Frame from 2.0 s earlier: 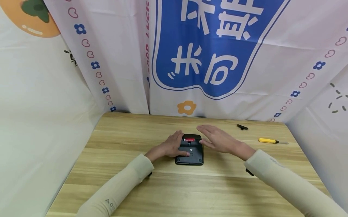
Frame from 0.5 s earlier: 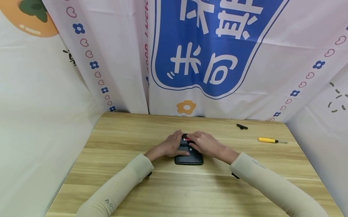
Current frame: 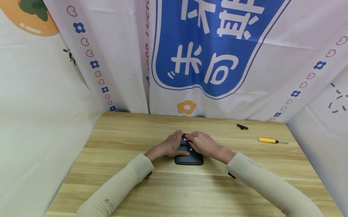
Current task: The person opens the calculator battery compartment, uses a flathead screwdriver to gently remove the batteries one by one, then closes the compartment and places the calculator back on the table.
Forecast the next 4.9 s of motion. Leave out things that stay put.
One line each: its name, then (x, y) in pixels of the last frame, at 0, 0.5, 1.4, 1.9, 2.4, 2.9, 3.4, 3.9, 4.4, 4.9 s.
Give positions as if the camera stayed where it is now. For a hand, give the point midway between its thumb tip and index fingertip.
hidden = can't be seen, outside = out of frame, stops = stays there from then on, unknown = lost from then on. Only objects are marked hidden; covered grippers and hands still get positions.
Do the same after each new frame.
red battery: (187, 139) (187, 139) hidden hidden hidden hidden hidden (187, 137) (190, 132) (192, 135)
right hand: (182, 139) (182, 139) (183, 143) (183, 143) (183, 141) (184, 142) (183, 142) (184, 137) (184, 133) (185, 132)

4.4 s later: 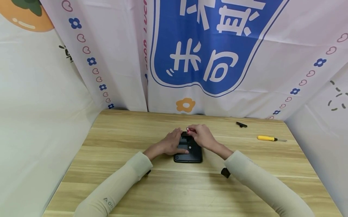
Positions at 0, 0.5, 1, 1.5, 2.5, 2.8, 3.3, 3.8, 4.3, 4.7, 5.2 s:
red battery: (189, 130) (191, 133) (193, 132) (196, 131) (209, 130) (213, 129) (222, 128) (228, 128) (233, 127) (237, 127) (242, 127)
right hand: (183, 131) (184, 130) (186, 129) (189, 129) (202, 127) (206, 126) (215, 126) (221, 125) (226, 124) (231, 124) (236, 123)

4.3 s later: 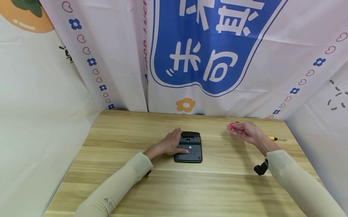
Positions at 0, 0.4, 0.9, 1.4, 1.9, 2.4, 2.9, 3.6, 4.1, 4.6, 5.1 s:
red battery: (233, 127) (237, 126) (242, 127) (247, 127) (250, 127) (252, 127) (251, 129) (250, 131) (250, 132) (250, 131) hidden
right hand: (226, 124) (231, 123) (236, 123) (240, 124) (242, 126) (242, 128) (241, 130) (241, 132) (241, 132) (242, 131) (240, 127)

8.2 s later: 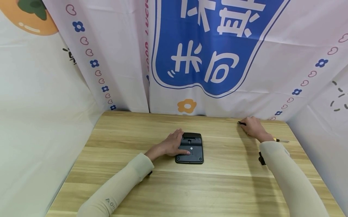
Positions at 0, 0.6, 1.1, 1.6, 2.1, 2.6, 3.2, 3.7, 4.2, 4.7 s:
black battery cover: (242, 123) (243, 120) (245, 120) (243, 122) (242, 122) (238, 122) (232, 122) (228, 123) (223, 125) (216, 127)
right hand: (235, 124) (237, 121) (239, 118) (239, 118) (238, 119) (234, 119) (228, 119) (224, 120) (218, 122) (212, 124)

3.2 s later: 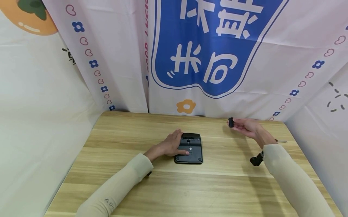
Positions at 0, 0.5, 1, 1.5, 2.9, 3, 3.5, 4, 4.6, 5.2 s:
black battery cover: (231, 122) (227, 123) (221, 125) (215, 127) (202, 133) (202, 133) (199, 135) (197, 136) (195, 135) (192, 134)
right hand: (227, 120) (223, 120) (217, 122) (210, 124) (197, 130) (196, 130) (194, 131) (191, 132) (190, 133) (186, 134)

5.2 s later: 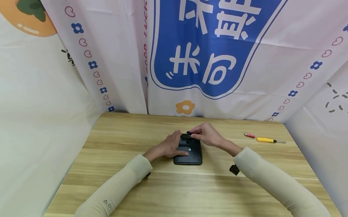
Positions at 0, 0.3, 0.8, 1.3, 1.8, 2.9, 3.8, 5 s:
black battery cover: (191, 134) (189, 136) (187, 138) stops
right hand: (185, 134) (184, 136) (182, 138) (181, 139) (180, 141) (180, 140) (181, 138) (188, 132)

